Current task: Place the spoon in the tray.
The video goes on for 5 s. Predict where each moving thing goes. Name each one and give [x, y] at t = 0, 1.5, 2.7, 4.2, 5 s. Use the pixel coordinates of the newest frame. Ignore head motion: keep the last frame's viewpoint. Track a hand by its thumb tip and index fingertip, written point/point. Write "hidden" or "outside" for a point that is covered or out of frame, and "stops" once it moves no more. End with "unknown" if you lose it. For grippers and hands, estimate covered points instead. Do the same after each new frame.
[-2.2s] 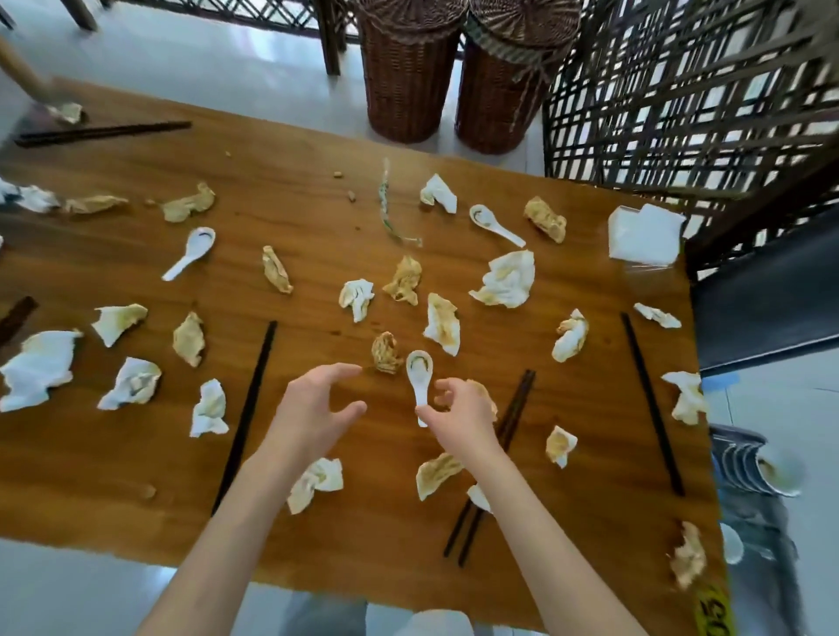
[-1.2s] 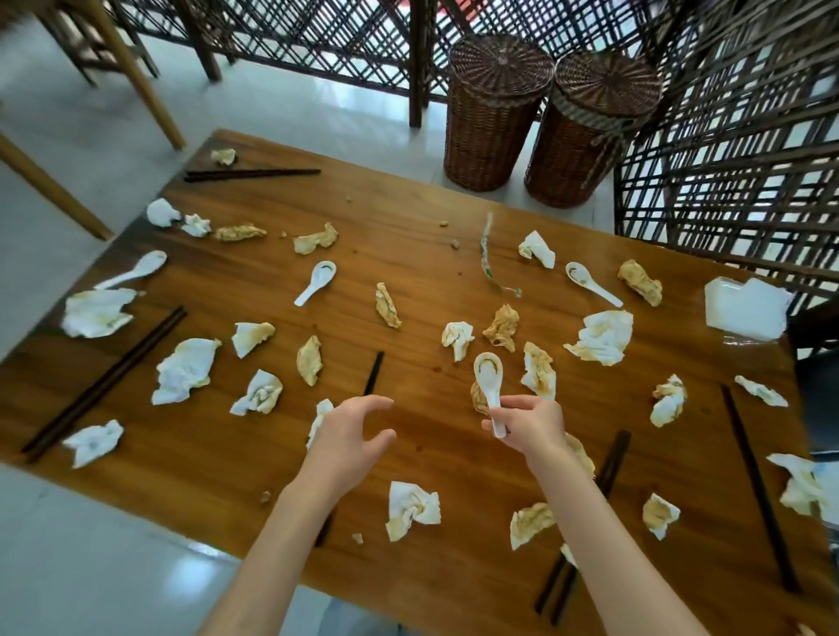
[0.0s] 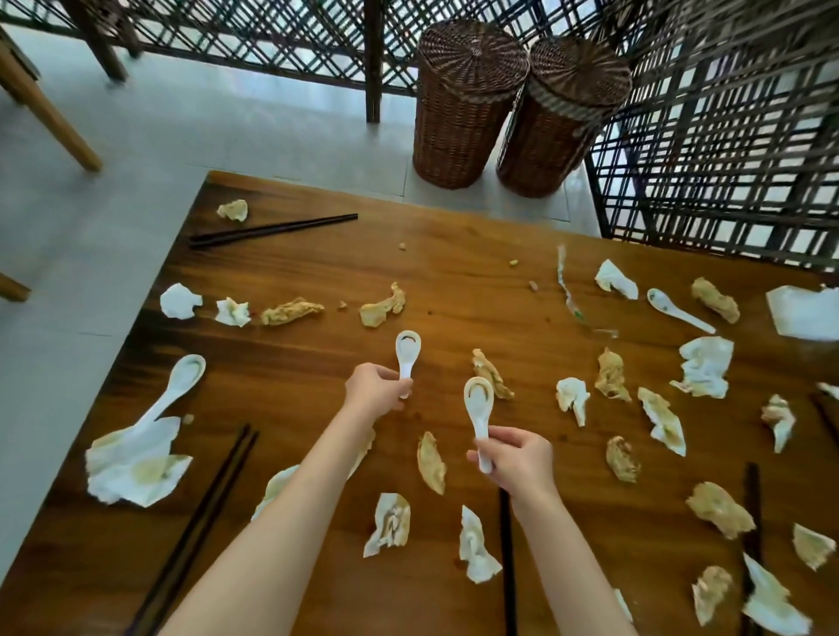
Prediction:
white ceramic spoon: [480, 414] [280, 396] [290, 413] [803, 569] [719, 315]
white ceramic spoon: [406, 357] [164, 380] [175, 385] [688, 496] [656, 328]
white ceramic spoon: [176, 386] [176, 386] [179, 389] [673, 492] [647, 331]
left hand: [410, 378]/[399, 378] [163, 399]/[149, 409] [171, 405]/[168, 420] [665, 509]/[661, 521] [646, 343]/[639, 351]
right hand: [477, 436]/[486, 427] [272, 418]/[287, 408] [281, 440]/[297, 429] [795, 599]/[804, 587] [725, 340]/[734, 332]

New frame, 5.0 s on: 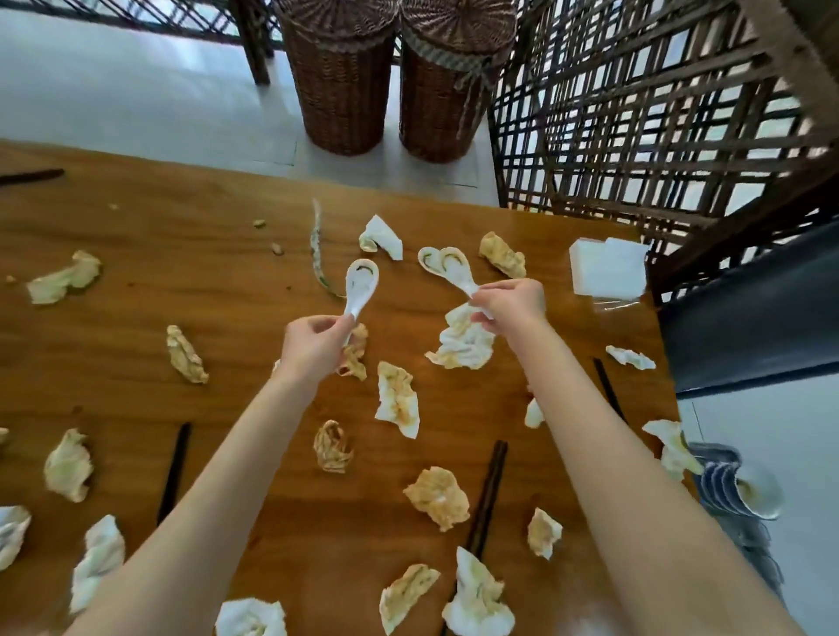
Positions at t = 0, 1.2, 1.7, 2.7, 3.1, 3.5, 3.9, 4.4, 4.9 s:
white ceramic spoon: [459, 271] [439, 264] [440, 266] [673, 515] outside outside outside outside outside
white ceramic spoon: [358, 290] [362, 305] [355, 307] [557, 500] outside outside outside outside [656, 617]
white ceramic spoon: [357, 294] [361, 309] [354, 311] [553, 504] outside outside outside outside [657, 621]
white ceramic spoon: [434, 262] [434, 262] [438, 268] [681, 537] outside outside outside outside outside
left hand: [350, 308]/[354, 319] [357, 322]/[359, 330] [350, 324]/[356, 333] [543, 528]/[539, 533] outside outside outside outside outside
right hand: [468, 301]/[475, 291] [450, 266]/[462, 261] [458, 279]/[463, 278] [687, 564]/[678, 562] outside outside outside outside outside

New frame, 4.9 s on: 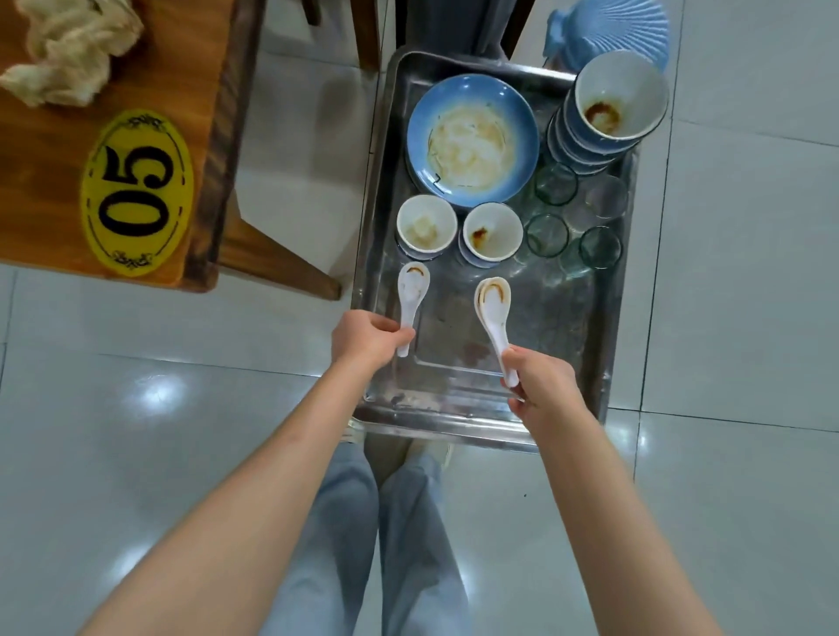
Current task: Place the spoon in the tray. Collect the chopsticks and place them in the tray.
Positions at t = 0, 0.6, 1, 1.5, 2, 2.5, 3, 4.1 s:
white ceramic spoon: [496, 319] [473, 326] [463, 330] [410, 298] [399, 295] [398, 294] [397, 294] [277, 482]
white ceramic spoon: [410, 299] [400, 297] [399, 296] [383, 295] hidden hidden hidden hidden
white ceramic spoon: [410, 303] [400, 301] [399, 300] [382, 299] hidden hidden hidden hidden
white ceramic spoon: [493, 321] [470, 328] [457, 331] [406, 300] [395, 297] [395, 296] [394, 298] hidden
left hand: [413, 324]/[399, 328] [408, 320]/[395, 325] [399, 319]/[386, 319] [365, 321]/[356, 294] [342, 321]/[333, 294] [343, 330]/[334, 303] [346, 336]/[338, 310] outside
right hand: [499, 360]/[498, 353] [478, 367]/[479, 360] [466, 370]/[469, 369] [413, 334]/[413, 327] [400, 314]/[411, 320] [393, 316]/[407, 322] [398, 313]/[410, 319] [260, 374]/[420, 145]

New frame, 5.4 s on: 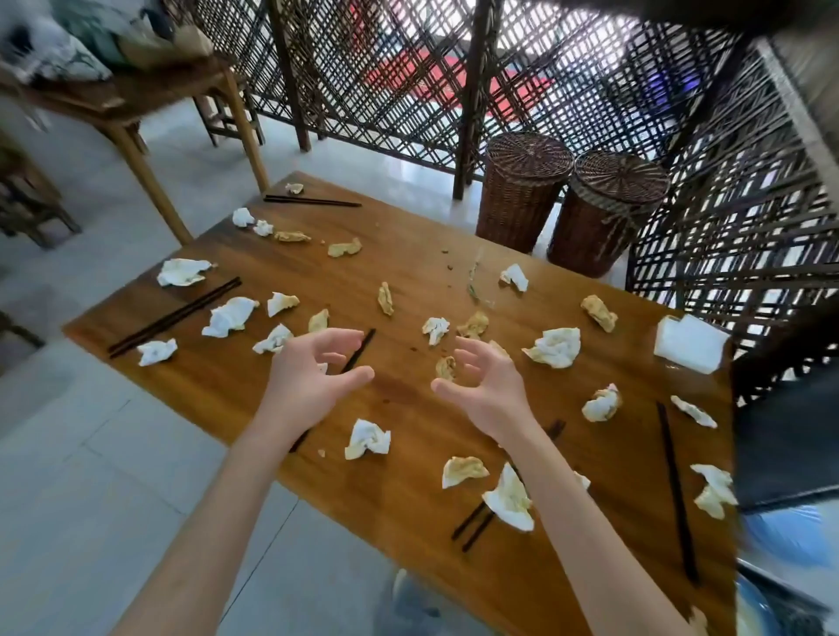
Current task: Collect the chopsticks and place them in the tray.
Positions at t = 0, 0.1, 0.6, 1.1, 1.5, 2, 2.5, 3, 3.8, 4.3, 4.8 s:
pair of black chopsticks: [338, 383] [338, 383] [338, 383] [338, 383] [332, 387] [335, 383] [345, 350] [255, 315] [244, 324] [245, 327] [229, 298]
pair of black chopsticks: [176, 316] [176, 316] [176, 316] [176, 316] [176, 316] [176, 316] [176, 316] [176, 316] [180, 315] [180, 309] [201, 291]
left hand: [374, 364]/[364, 329] [358, 345]/[349, 314] [324, 299]/[323, 278] [305, 313]/[310, 302] [297, 318]/[305, 308] [297, 318]/[304, 308] [276, 303]/[281, 293] [200, 296]/[204, 288] [162, 325]/[163, 318] [169, 315]/[174, 311] [188, 301]/[196, 295]
right hand: [425, 378]/[454, 332] [412, 359]/[440, 317] [359, 327]/[386, 311] [344, 348]/[356, 350] [355, 357]/[352, 354] [362, 351]/[362, 354] [365, 311]/[383, 314] [285, 285]/[290, 287] [277, 297]/[279, 297] [279, 300]/[282, 301] [264, 276]/[259, 274]

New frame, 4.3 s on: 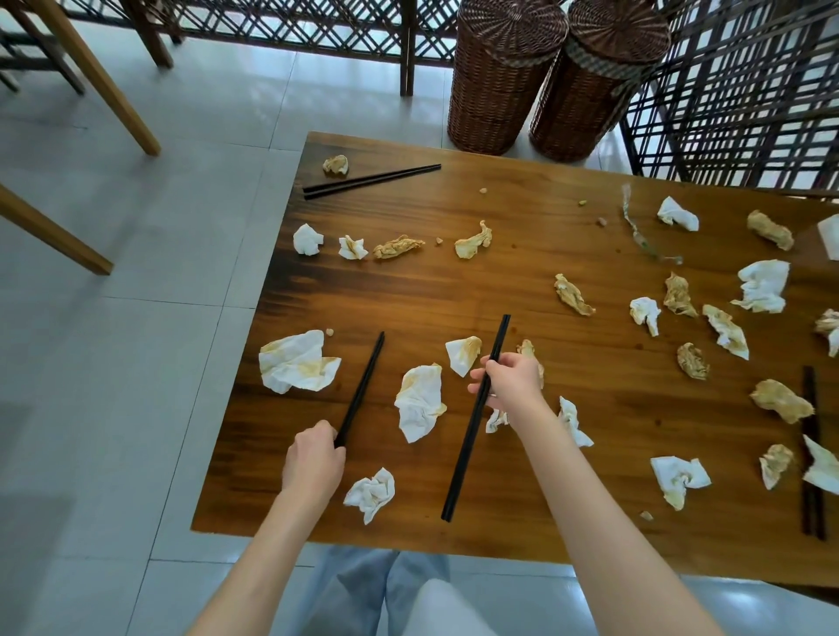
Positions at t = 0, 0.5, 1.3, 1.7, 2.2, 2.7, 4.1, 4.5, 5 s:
pair of black chopsticks: [476, 416] [454, 394] [452, 378] [464, 375] [471, 342] [441, 266] [469, 280] [543, 314] [663, 386]
pair of black chopsticks: [347, 422] [385, 392] [445, 377] [460, 375] [471, 339] [439, 264] [467, 278] [542, 314] [662, 386]
pair of black chopsticks: [371, 180] [371, 180] [371, 180] [371, 180] [371, 180] [371, 180] [413, 198] [546, 286] [637, 375]
left hand: [340, 437]/[332, 425] [380, 415]/[372, 399] [441, 398]/[438, 390] [455, 392]/[450, 385] [467, 357]/[461, 346] [428, 279]/[427, 269] [379, 204]/[374, 203] [510, 302]/[507, 298] [620, 406]/[622, 411]
right hand: [490, 361]/[486, 358] [469, 340]/[460, 339] [477, 322]/[464, 317] [488, 318]/[474, 317] [496, 299]/[487, 294] [471, 241]/[463, 230] [507, 255]/[499, 242] [591, 283]/[578, 273] [708, 334]/[702, 321]

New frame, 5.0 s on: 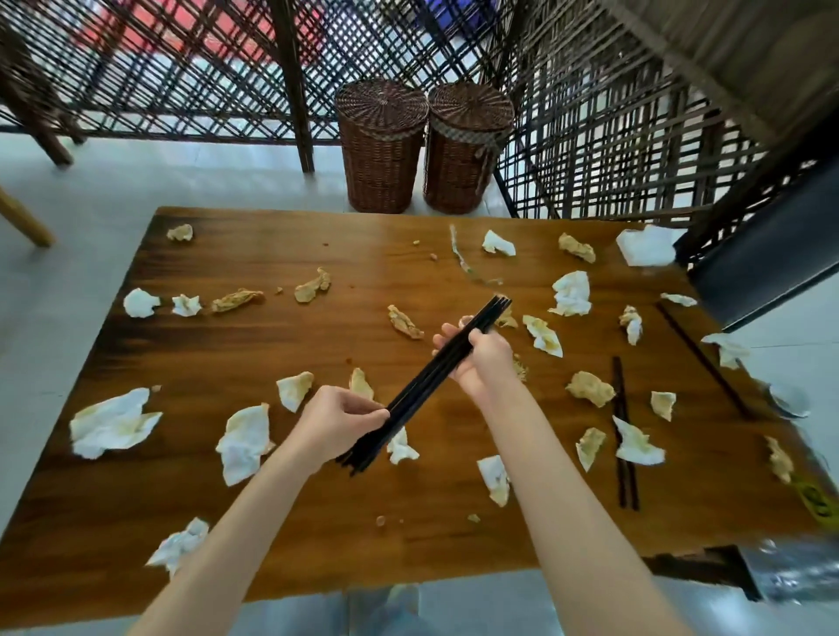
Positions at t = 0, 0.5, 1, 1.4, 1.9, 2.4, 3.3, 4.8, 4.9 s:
pair of black chopsticks: [427, 384] [483, 395] [644, 427] [731, 436] [730, 432] [730, 432] [727, 397] [783, 388] [788, 391]
pair of black chopsticks: [427, 384] [483, 395] [644, 427] [731, 436] [730, 432] [730, 432] [727, 397] [783, 388] [788, 391]
pair of black chopsticks: [423, 380] [478, 391] [639, 426] [724, 436] [724, 432] [725, 432] [721, 397] [775, 389] [781, 392]
pair of black chopsticks: [624, 431] [624, 431] [624, 431] [624, 431] [624, 431] [622, 431] [667, 385] [755, 390] [762, 394]
left hand: [388, 408]/[388, 412] [447, 408]/[449, 408] [607, 408]/[607, 408] [649, 454]/[642, 453] [649, 476]/[636, 470] [629, 472]/[632, 475] [694, 423]/[677, 413] [741, 389]/[725, 391] [733, 388]/[717, 392]
right hand: [470, 334]/[459, 323] [529, 347]/[526, 337] [688, 379]/[689, 372] [752, 381]/[748, 376] [743, 378]/[737, 372] [734, 377]/[727, 372] [742, 348]/[737, 341] [800, 340]/[808, 334] [804, 346]/[810, 340]

